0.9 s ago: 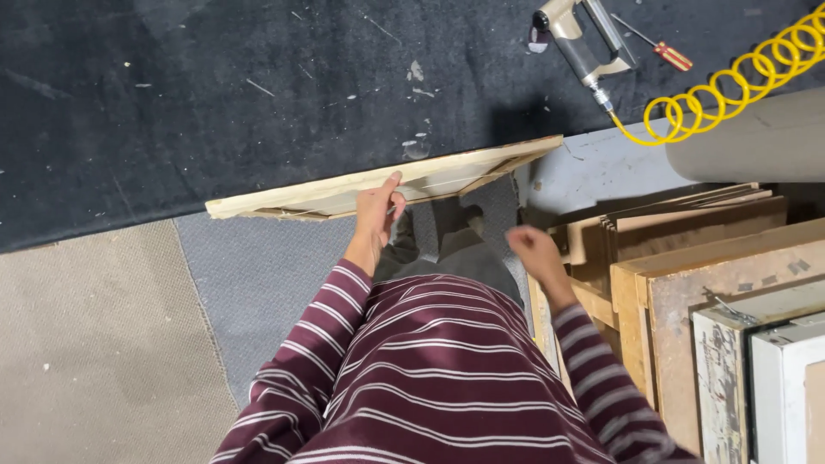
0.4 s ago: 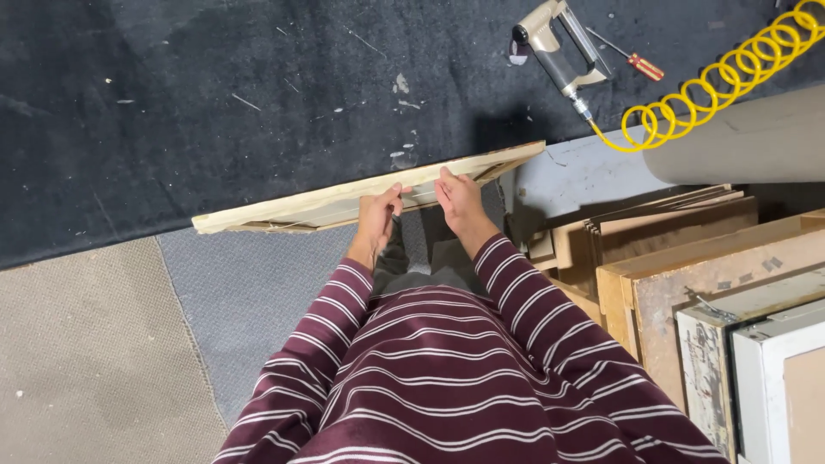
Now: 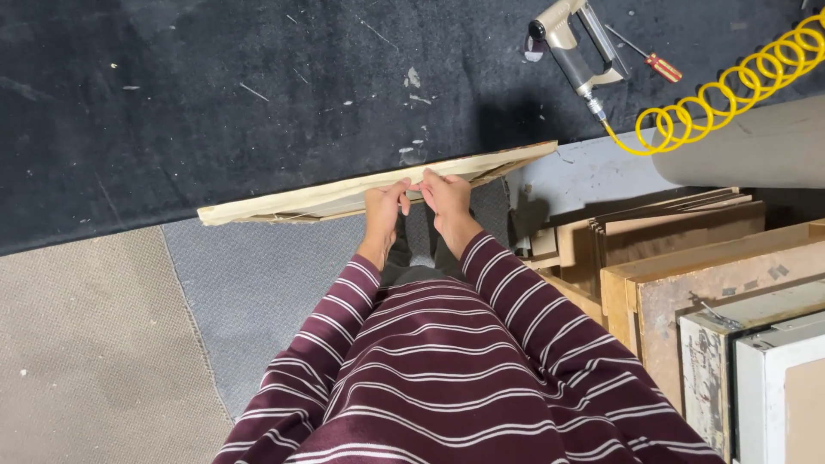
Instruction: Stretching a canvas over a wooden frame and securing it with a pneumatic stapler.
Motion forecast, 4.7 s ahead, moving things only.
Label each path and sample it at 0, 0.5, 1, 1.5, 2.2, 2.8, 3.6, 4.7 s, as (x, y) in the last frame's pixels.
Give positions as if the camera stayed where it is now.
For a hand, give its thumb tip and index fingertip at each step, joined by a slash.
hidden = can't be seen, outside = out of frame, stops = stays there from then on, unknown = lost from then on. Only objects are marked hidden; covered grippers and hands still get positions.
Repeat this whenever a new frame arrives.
canvas on wooden frame: (378, 189) (378, 190) (374, 193) (371, 192) (365, 193) (361, 193) (344, 194) (351, 234)
left hand: (408, 179)/(412, 205) (412, 174)/(419, 201) (402, 175)/(417, 183) (396, 176)/(412, 181) (437, 170)/(450, 180) (436, 171)/(449, 179) (428, 172)/(439, 185) (394, 312)/(410, 297)
right hand: (421, 169)/(428, 174) (426, 169)/(439, 173) (472, 159)/(477, 171) (480, 156)/(487, 174) (485, 152)/(486, 165) (502, 146)/(493, 165) (489, 156)/(489, 166) outside

